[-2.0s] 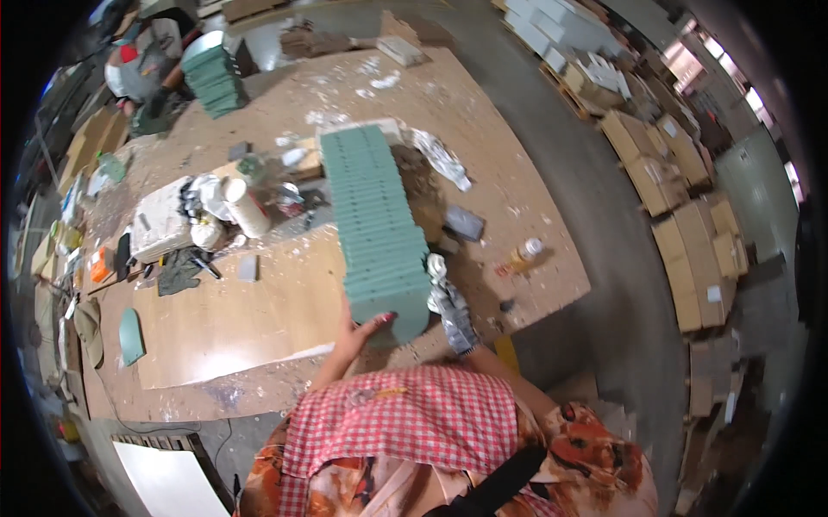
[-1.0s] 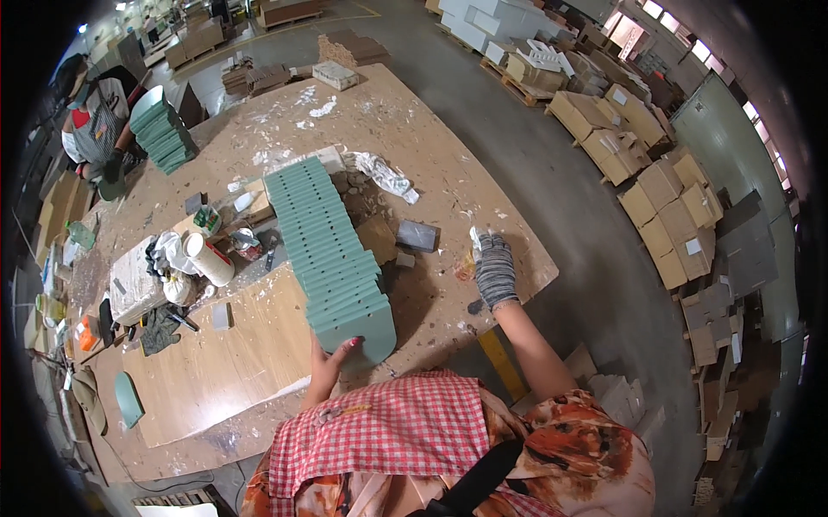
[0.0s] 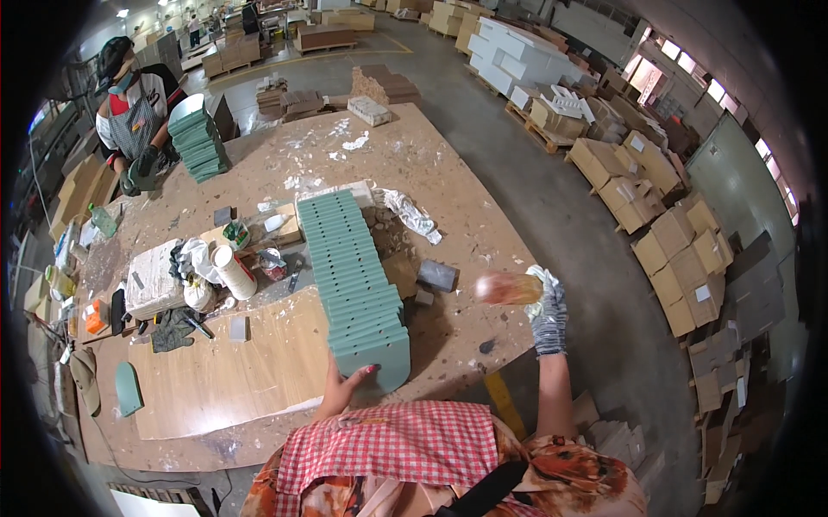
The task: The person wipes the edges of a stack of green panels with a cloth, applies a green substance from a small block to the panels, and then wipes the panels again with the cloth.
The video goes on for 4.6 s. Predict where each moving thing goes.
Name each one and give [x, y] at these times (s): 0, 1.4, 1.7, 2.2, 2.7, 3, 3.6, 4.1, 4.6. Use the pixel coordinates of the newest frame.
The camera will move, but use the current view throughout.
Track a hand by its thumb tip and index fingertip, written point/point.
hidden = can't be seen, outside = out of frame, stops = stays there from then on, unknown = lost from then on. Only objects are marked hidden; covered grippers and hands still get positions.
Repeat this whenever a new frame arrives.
small plastic bottle of amber liquid: [507, 288] [505, 320] stops
white wiping cloth: [538, 283] [525, 293] [450, 318] [420, 322] [391, 330] [367, 340] [391, 336] [400, 329] [399, 331]
right hand: [537, 286]/[537, 276] [525, 302]/[525, 291] [454, 313]/[451, 303] [410, 332]/[407, 321] [404, 346]/[386, 327] [369, 374]/[345, 353] [396, 360]/[370, 340] [399, 362]/[378, 340] [401, 356]/[377, 337]

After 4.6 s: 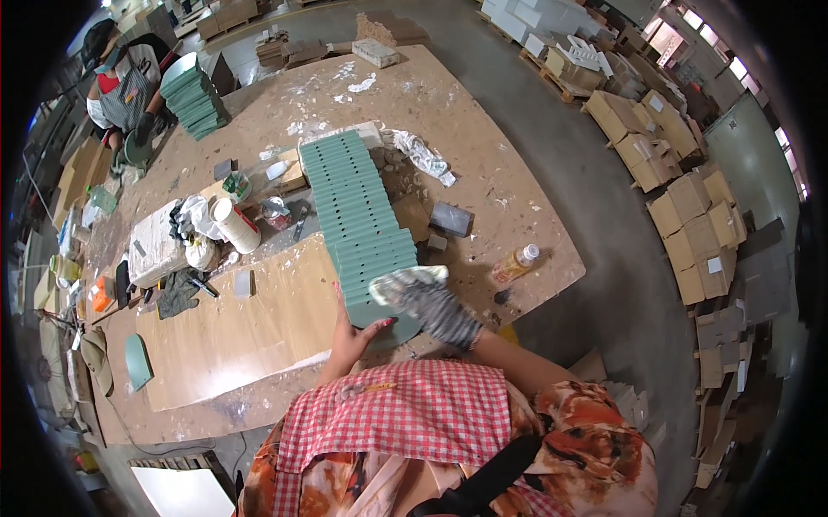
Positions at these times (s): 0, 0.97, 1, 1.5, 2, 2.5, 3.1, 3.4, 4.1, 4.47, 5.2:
white wiping cloth: [404, 280] [406, 232] [405, 232] [410, 234] [399, 210] [428, 213] [359, 294] [384, 285] [442, 273] [406, 276] [432, 289]
left hand: [377, 326]/[352, 296] [380, 310]/[327, 274] stops
right hand: [407, 307]/[380, 288] [412, 251]/[405, 234] [411, 254]/[404, 238] [416, 246]/[407, 234] [400, 224]/[396, 205] [438, 225]/[436, 208] [366, 329]/[342, 314] [387, 318]/[364, 301] [457, 286]/[445, 274] [421, 285]/[406, 272] [441, 245]/[443, 231]

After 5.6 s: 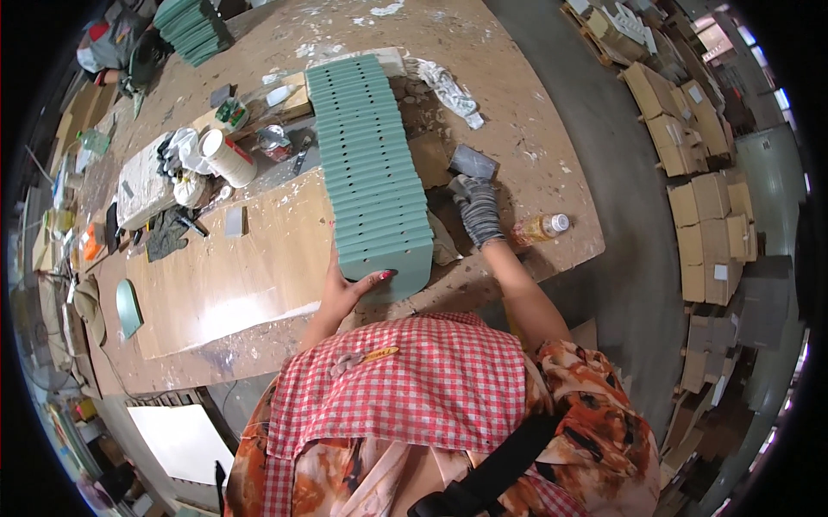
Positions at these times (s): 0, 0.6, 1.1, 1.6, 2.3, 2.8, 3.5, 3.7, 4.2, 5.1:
small pale block: [457, 187] [462, 211] [421, 220] [429, 224] [375, 240] [334, 249] [427, 228] [448, 222] [399, 224] [413, 221]
left hand: [380, 278]/[352, 238] [368, 257]/[331, 224] [346, 246]/[323, 222] [386, 271]/[334, 230] [388, 271]/[339, 229] [393, 275]/[357, 235] [389, 271]/[345, 230] stops
right hand: [457, 196]/[460, 178] [460, 227]/[460, 218] [425, 231]/[425, 210] [439, 234]/[435, 202] [397, 247]/[385, 231] [356, 257]/[345, 241] [446, 239]/[436, 220] [467, 232]/[459, 214] [419, 233]/[410, 214] [429, 229]/[416, 211]

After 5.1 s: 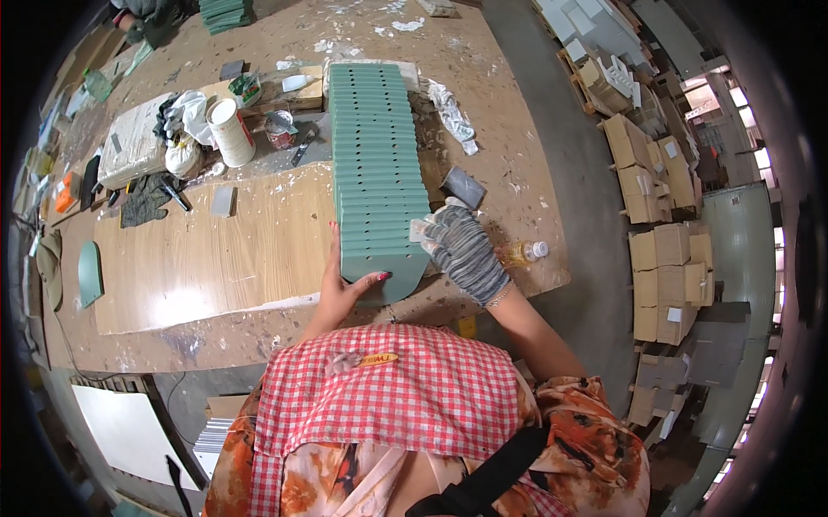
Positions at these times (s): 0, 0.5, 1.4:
small pale block: [420, 230] [456, 218] [439, 217]
left hand: [376, 277]/[339, 229] [355, 254]/[322, 217] [351, 232]/[329, 200]
right hand: [428, 241]/[419, 222] [448, 226]/[449, 214] [450, 225]/[440, 205]

